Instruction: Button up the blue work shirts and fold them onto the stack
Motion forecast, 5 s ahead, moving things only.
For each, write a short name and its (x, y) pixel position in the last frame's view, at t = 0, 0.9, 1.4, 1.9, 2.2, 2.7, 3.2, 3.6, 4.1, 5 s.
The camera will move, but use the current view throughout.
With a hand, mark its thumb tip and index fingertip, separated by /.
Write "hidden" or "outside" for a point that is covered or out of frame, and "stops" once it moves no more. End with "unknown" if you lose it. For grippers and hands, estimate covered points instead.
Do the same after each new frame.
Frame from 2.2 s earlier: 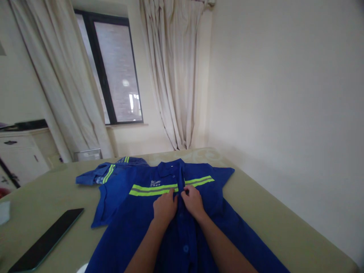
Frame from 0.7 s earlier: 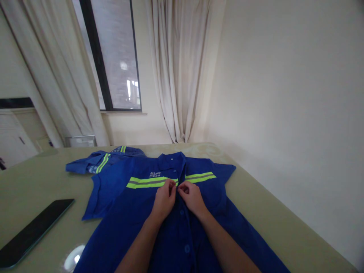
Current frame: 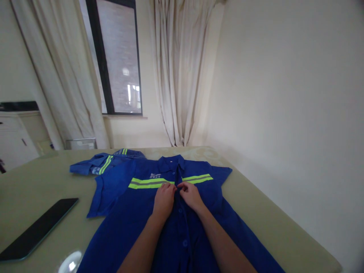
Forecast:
blue work shirt with wide reflective stripes: (179, 209) (180, 229) (180, 229) (180, 229) (180, 229) (180, 229) (180, 223) (180, 210) (181, 206) (181, 211)
left hand: (174, 188)/(177, 189) (175, 190)/(176, 190) (173, 189)/(177, 190) (175, 186)/(176, 190) (175, 189)/(177, 188) (171, 187)/(174, 188) (175, 197)/(177, 187) (194, 216)/(187, 197) (174, 187)/(181, 185) (160, 202)/(158, 207)
right hand: (182, 191)/(177, 188) (182, 188)/(181, 188) (180, 187)/(177, 189) (178, 189)/(178, 190) (180, 187)/(180, 188) (184, 190)/(180, 187) (176, 186)/(175, 178) (180, 177)/(174, 174) (183, 222)/(182, 202) (175, 192)/(178, 181)

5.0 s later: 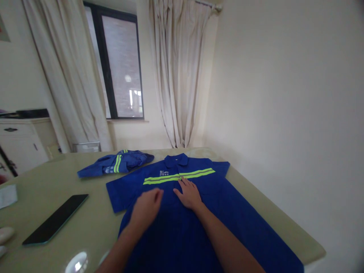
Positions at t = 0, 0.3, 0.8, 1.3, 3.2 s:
left hand: (161, 198)/(159, 203) (125, 189)/(121, 191) (156, 200)/(157, 180) (129, 200)/(140, 186) (157, 199)/(153, 186)
right hand: (174, 190)/(178, 181) (177, 187)/(178, 183) (182, 185)/(178, 184) (174, 192)/(175, 184) (223, 156)/(230, 154)

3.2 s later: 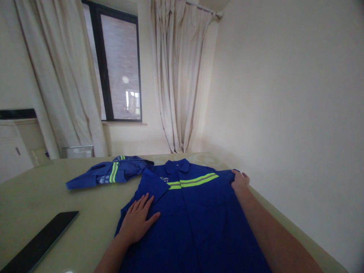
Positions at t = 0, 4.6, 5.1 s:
blue work shirt with wide reflective stripes: (188, 215) (208, 210) (205, 208)
left hand: (159, 212)/(153, 197) (200, 214)/(194, 188) (172, 232)/(183, 204)

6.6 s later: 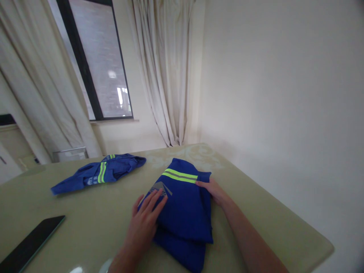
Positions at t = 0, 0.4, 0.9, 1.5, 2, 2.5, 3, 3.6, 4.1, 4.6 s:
blue work shirt with wide reflective stripes: (181, 206) (181, 212) (188, 209) (198, 185) (206, 159) stops
blue work shirt with narrow reflective stripes: (101, 171) (101, 171) (101, 171) (101, 171) (101, 171) (101, 171) (157, 210) (163, 222) (180, 205) (172, 196)
left hand: (148, 219)/(167, 198) (166, 242)/(175, 228) (166, 218)/(167, 202) (154, 209)/(161, 205) (150, 204)/(155, 197) (130, 177)/(122, 174) (171, 210)/(175, 198) (135, 199)/(140, 199) (159, 215)/(164, 207) (140, 208)/(141, 199)
right hand: (196, 182)/(195, 177) (196, 183)/(198, 174) (192, 181)/(192, 168) (183, 213)/(173, 197) (194, 180)/(196, 172) (183, 189)/(183, 179) (190, 177)/(187, 177) (193, 178)/(191, 179) (212, 172)/(212, 172) (206, 173)/(208, 174)

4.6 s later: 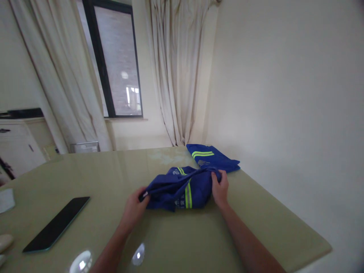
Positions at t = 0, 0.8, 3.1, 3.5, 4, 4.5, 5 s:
blue work shirt with narrow reflective stripes: (181, 189) (185, 232) (178, 211) (169, 220) (169, 214) (169, 210) (165, 205)
left hand: (152, 197)/(153, 190) (153, 189)/(155, 189) (131, 232)/(139, 224) (139, 268)/(142, 233) (128, 188)/(129, 184) (163, 199)/(158, 186) (163, 198)/(159, 186)
right hand: (213, 172)/(214, 172) (183, 195)/(184, 179) (222, 200)/(218, 191) (229, 233)/(220, 204) (234, 253)/(221, 229) (213, 184)/(211, 181) (206, 158)/(204, 156)

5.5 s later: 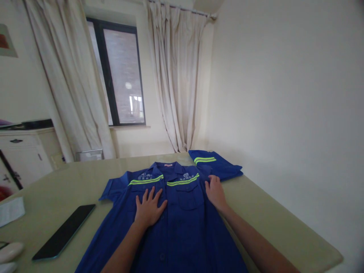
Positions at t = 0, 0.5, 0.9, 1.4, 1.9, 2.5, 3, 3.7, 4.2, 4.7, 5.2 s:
blue work shirt with narrow reflective stripes: (167, 214) (166, 213) (167, 209) (165, 200) (165, 192) stops
right hand: (205, 182)/(205, 178) (211, 167)/(211, 167) (184, 201)/(184, 191) (172, 190)/(173, 181) (167, 214)/(169, 197) (179, 210)/(179, 212) (178, 196)/(181, 199) (174, 206)/(173, 208) (172, 209)/(172, 207) stops

